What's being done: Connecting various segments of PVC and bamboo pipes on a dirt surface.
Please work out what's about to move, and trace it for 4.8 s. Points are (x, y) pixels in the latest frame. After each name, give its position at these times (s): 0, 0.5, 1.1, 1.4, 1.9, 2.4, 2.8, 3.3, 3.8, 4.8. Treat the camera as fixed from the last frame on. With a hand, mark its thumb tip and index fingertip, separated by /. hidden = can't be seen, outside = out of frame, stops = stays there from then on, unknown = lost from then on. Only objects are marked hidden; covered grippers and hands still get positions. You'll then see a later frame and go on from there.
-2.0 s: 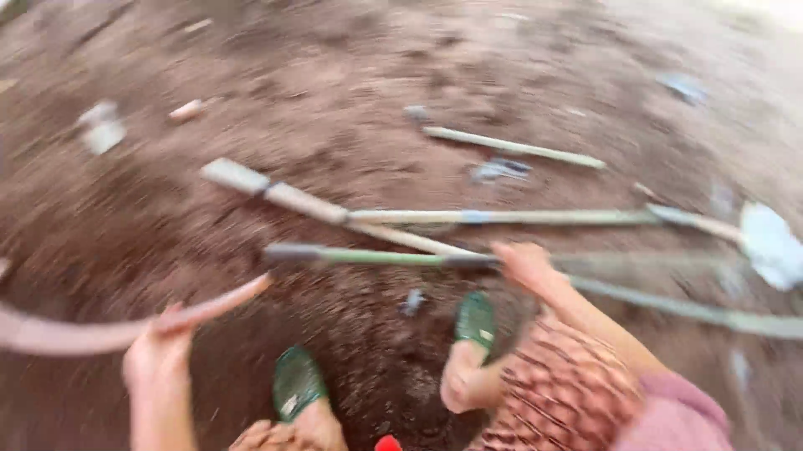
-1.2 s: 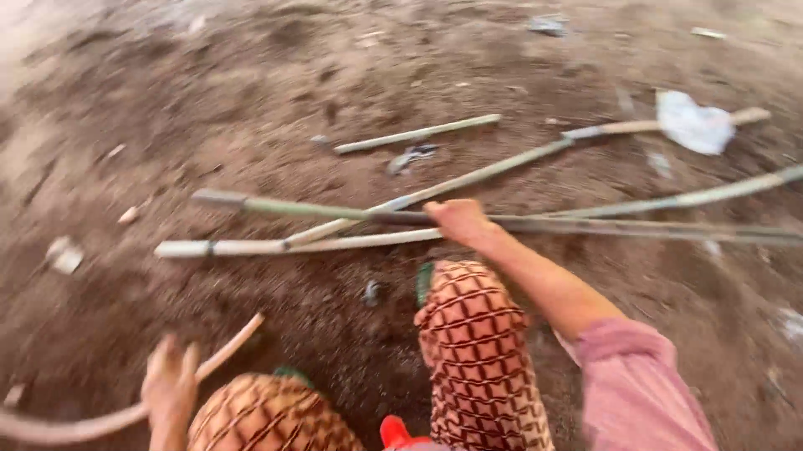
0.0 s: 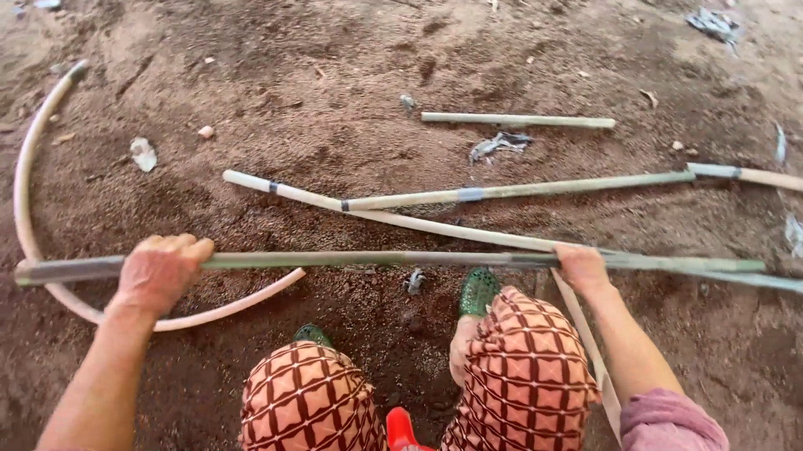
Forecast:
curved pinkish hose: (28, 244) (28, 244) (28, 244) (28, 244) (28, 244) (28, 244) (28, 244) (28, 244) (50, 294) (57, 310)
green pipe with gray ends: (339, 258) (316, 188) (472, 73) (492, 73) (491, 94) (448, 106) (389, 126) (391, 118) (404, 170) (480, 241)
dark gray-green pipe: (659, 264) (605, 195) stops
left hand: (200, 256)/(197, 257) (234, 226)/(227, 224) (372, 175)/(340, 149) (359, 206)/(374, 229) (377, 203)/(390, 229) (395, 230)/(402, 239) (387, 214)/(393, 220) (415, 271)/(415, 267) (336, 277)/(332, 271) (273, 290)/(270, 297)
right hand: (560, 259)/(556, 253) (500, 246)/(498, 226) (457, 76)/(443, 86) (487, 77)/(471, 85) (498, 90)/(485, 96) (452, 98)/(440, 109) (384, 144)/(372, 156) (377, 106)/(368, 114) (390, 177)/(388, 169) (497, 247)/(486, 244)

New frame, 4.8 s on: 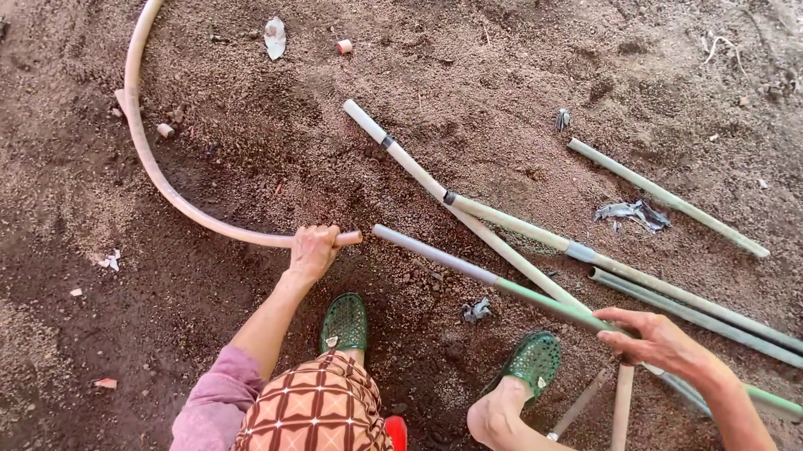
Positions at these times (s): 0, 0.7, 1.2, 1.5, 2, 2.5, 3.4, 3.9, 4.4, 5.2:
curved pinkish hose: (148, 163) (150, 167) (149, 172) (160, 158) (195, 134) (204, 135) (193, 172) (474, 258) stops
green pipe with gray ends: (583, 318) (573, 323) (581, 317) (765, 314) (749, 259) (706, 260) (739, 232) (505, 150) (358, 164) (407, 178)
dark gray-green pipe: (703, 321) (703, 321) (703, 321) (703, 321) (703, 321) (703, 321) (703, 321) (703, 321) (729, 328) (718, 325)
left hand: (338, 239)/(334, 245) (334, 246)/(330, 247) (340, 259)/(336, 255) (362, 246)/(350, 247) (401, 263)/(406, 249) (433, 301)/(434, 281) (424, 309)/(429, 283) (505, 305)/(508, 305) (460, 242)/(459, 235) (491, 244)/(472, 234)
right hand: (604, 339)/(587, 324) (592, 343)/(577, 326) (598, 336)/(586, 312) (762, 251)/(755, 243) (717, 233)/(693, 243) (627, 245)/(598, 252) (636, 247)/(628, 246) (520, 227)/(530, 225) (613, 290)/(616, 277) (582, 289)/(592, 284)

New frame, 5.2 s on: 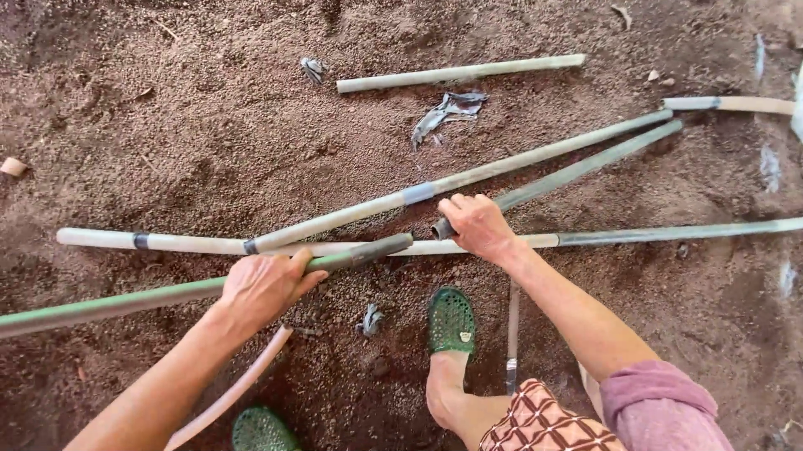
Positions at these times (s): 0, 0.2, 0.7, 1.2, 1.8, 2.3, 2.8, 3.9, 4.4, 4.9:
green pipe with gray ends: (163, 296) (163, 297) (160, 310) (149, 321) (166, 319) (148, 317) (149, 315) (165, 358) (150, 330) (182, 320)
dark gray-green pipe: (565, 177) (557, 181) (554, 181) (535, 173) (535, 173) (531, 176) (545, 181) (534, 184) (531, 186) (519, 196)
left hand: (317, 274)/(295, 276) (326, 277)/(304, 279) (325, 283)/(304, 285) (327, 289)/(309, 291) (328, 295)/(318, 287) (293, 293)/(280, 285) (305, 289)/(293, 284) (307, 287)/(302, 306) (316, 289)/(297, 294) (314, 293)/(294, 289)
right hand: (446, 225)/(449, 216) (433, 233)/(436, 223) (425, 246)/(426, 234) (370, 281)/(372, 262) (362, 275)/(357, 244) (449, 206)/(447, 202) (465, 220)/(466, 203) (459, 220)/(453, 207) (452, 225)/(446, 214) (424, 232)/(423, 235)

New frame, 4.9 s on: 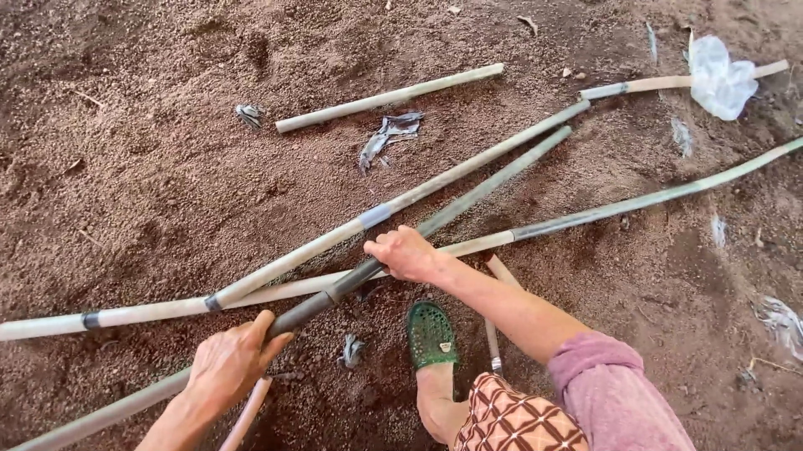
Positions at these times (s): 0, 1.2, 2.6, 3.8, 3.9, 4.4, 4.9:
green pipe with gray ends: (144, 398) (119, 389) (286, 282) (296, 313) (296, 319) (290, 312) (293, 311)
dark gray-green pipe: (464, 203) (466, 213) (520, 197) (575, 185) (559, 191) (567, 192) (497, 236)
beige pipe with blue band: (414, 195) (414, 195) (414, 195) (414, 195) (414, 198) (412, 193) (330, 198)
left hand: (284, 337)/(264, 337) (266, 342)/(248, 331) (211, 321)/(198, 314) (219, 374)/(201, 369) (214, 385)/(203, 378) (216, 361)/(222, 354) (231, 359)/(240, 342)
right hand: (385, 252)/(385, 255) (345, 295)/(350, 283) (442, 244)/(433, 222) (375, 249)/(370, 236) (406, 214)/(389, 201) (404, 195)/(399, 192) (323, 218)/(306, 202)

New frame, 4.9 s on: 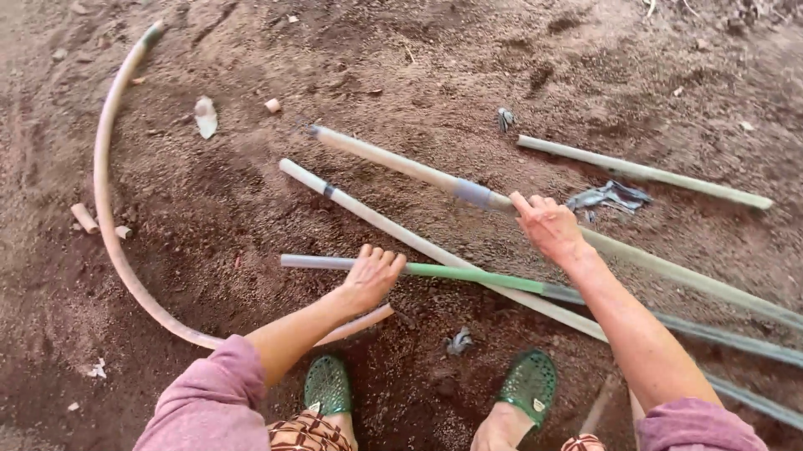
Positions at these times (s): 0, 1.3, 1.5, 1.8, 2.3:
green pipe with gray ends: (445, 272) (329, 122) (287, 133) (252, 149) (215, 149)
dark gray-green pipe: (709, 333) (595, 324) (505, 314) (471, 314) (459, 335)
left hand: (385, 271)/(397, 264) (411, 223)/(417, 221) (390, 208)/(397, 215) (327, 189)/(337, 193) (249, 156)/(264, 159)
right hand: (518, 221)/(513, 201) (499, 275)/(516, 265) (446, 291)/(455, 274) (433, 307)/(440, 292) (441, 323)/(445, 324)

